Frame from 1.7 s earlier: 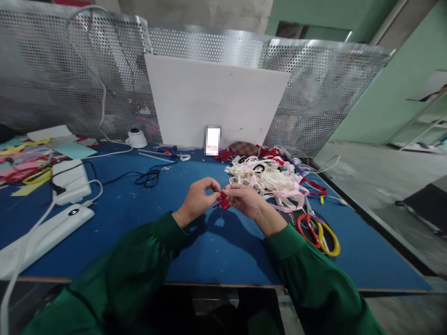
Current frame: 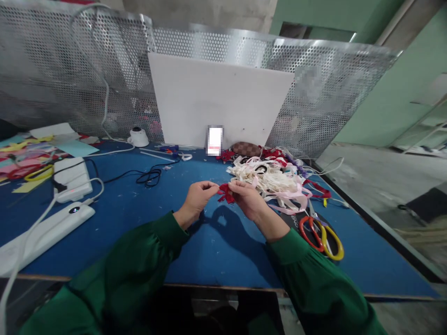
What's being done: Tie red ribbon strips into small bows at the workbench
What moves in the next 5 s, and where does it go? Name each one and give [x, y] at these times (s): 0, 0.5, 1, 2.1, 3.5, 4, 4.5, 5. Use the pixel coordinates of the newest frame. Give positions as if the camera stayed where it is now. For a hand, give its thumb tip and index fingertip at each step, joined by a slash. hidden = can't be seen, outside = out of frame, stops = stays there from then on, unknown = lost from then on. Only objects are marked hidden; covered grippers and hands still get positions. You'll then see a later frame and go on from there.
red ribbon bow: [226, 193] [230, 195] [223, 187] [222, 184] [220, 193] [220, 193] [219, 192] [224, 194]
left hand: [220, 188]/[220, 191] [228, 193]/[225, 196] [225, 190]/[222, 193] [222, 182]/[218, 185] [222, 185]/[220, 187] [222, 184]/[220, 186] [221, 184]/[220, 185] [225, 187]/[224, 188]

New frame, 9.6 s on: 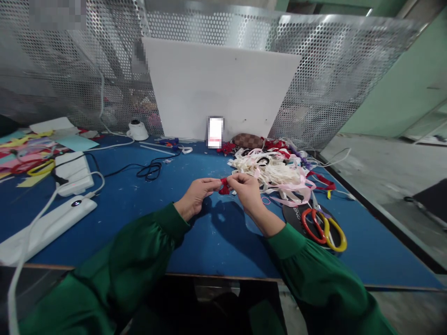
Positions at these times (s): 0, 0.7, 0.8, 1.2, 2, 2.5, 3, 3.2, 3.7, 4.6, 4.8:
left hand: [224, 184]/[222, 183] [222, 182]/[220, 184] [221, 182]/[220, 183] [221, 181]/[220, 183] [226, 180]/[222, 182] [228, 183]/[226, 185] [229, 187]/[226, 193] [227, 183]/[225, 186] [223, 176]/[220, 179] [226, 179]/[223, 184] [225, 179]/[223, 184]

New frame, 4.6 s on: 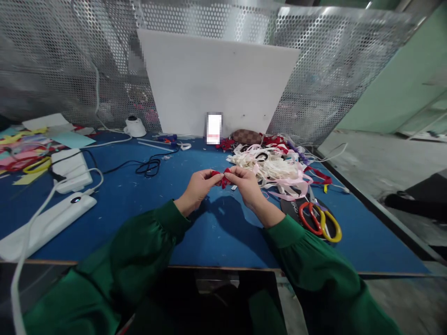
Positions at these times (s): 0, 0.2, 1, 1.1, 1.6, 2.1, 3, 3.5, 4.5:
left hand: [225, 174]/[223, 179] [224, 174]/[223, 179] [224, 171]/[221, 178] [224, 171]/[221, 177] [225, 173]/[223, 181] [226, 175]/[225, 178] [230, 180]/[224, 185] [223, 171]/[225, 177] [227, 184]/[226, 188]

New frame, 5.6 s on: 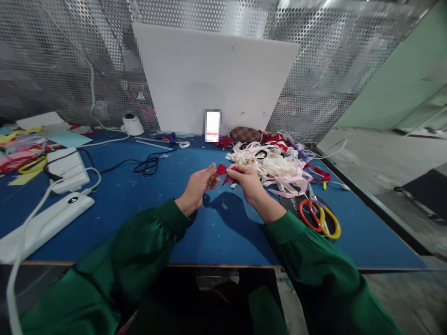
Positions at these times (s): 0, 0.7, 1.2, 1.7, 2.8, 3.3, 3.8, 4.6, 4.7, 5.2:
brown checkered glasses case: [245, 134] [245, 134] [245, 134] [245, 134] [245, 134] [245, 134] [243, 132] [225, 171] [228, 175] [215, 176]
left hand: [218, 166]/[220, 174] [227, 174]/[223, 177] [224, 171]/[221, 175] [225, 174]/[222, 178] [212, 175]/[211, 174] [216, 177]/[215, 176] [217, 178]/[216, 178] [221, 170]/[216, 168] [221, 170]/[217, 169] [208, 164]/[206, 165]
right hand: [226, 170]/[229, 174] [226, 169]/[228, 173] [224, 169]/[226, 175] [223, 172]/[225, 175] [245, 134]/[244, 135] [258, 135]/[260, 130] [248, 139]/[254, 129] [240, 184]/[234, 160] [241, 193]/[237, 169] [259, 167]/[264, 137]

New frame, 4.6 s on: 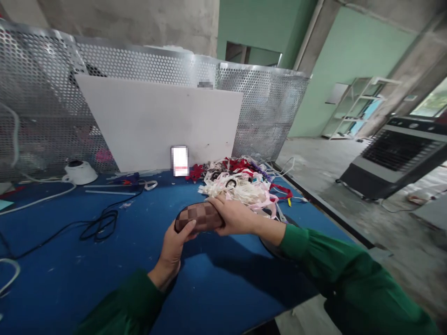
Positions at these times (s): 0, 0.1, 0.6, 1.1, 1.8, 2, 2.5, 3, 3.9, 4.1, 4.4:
brown checkered glasses case: [200, 218] [203, 222] [190, 225] [190, 227] [171, 207] [165, 200] [176, 194] [168, 187] [151, 171] stops
bunch of white and pink ribbons: [239, 190] [239, 190] [239, 190] [238, 188] [237, 210] [237, 211] [241, 208] stops
black ribbon loop: [230, 184] [230, 184] [230, 184] [246, 166] hidden hidden hidden [259, 166] [239, 201] [232, 205] [215, 226]
left hand: [195, 219]/[190, 213] [195, 219]/[192, 215] [180, 213]/[178, 212] [182, 214]/[180, 213] [159, 199]/[157, 200] [153, 195]/[152, 199] [165, 190]/[163, 195] unknown
right hand: [217, 228]/[208, 202] [220, 238]/[212, 211] [233, 200]/[232, 169] [249, 167]/[248, 164] [255, 207]/[252, 187] [257, 210]/[254, 195] [250, 180]/[247, 179] [260, 170]/[259, 172] [239, 203]/[238, 204] [232, 204]/[231, 204] [216, 221]/[220, 223]

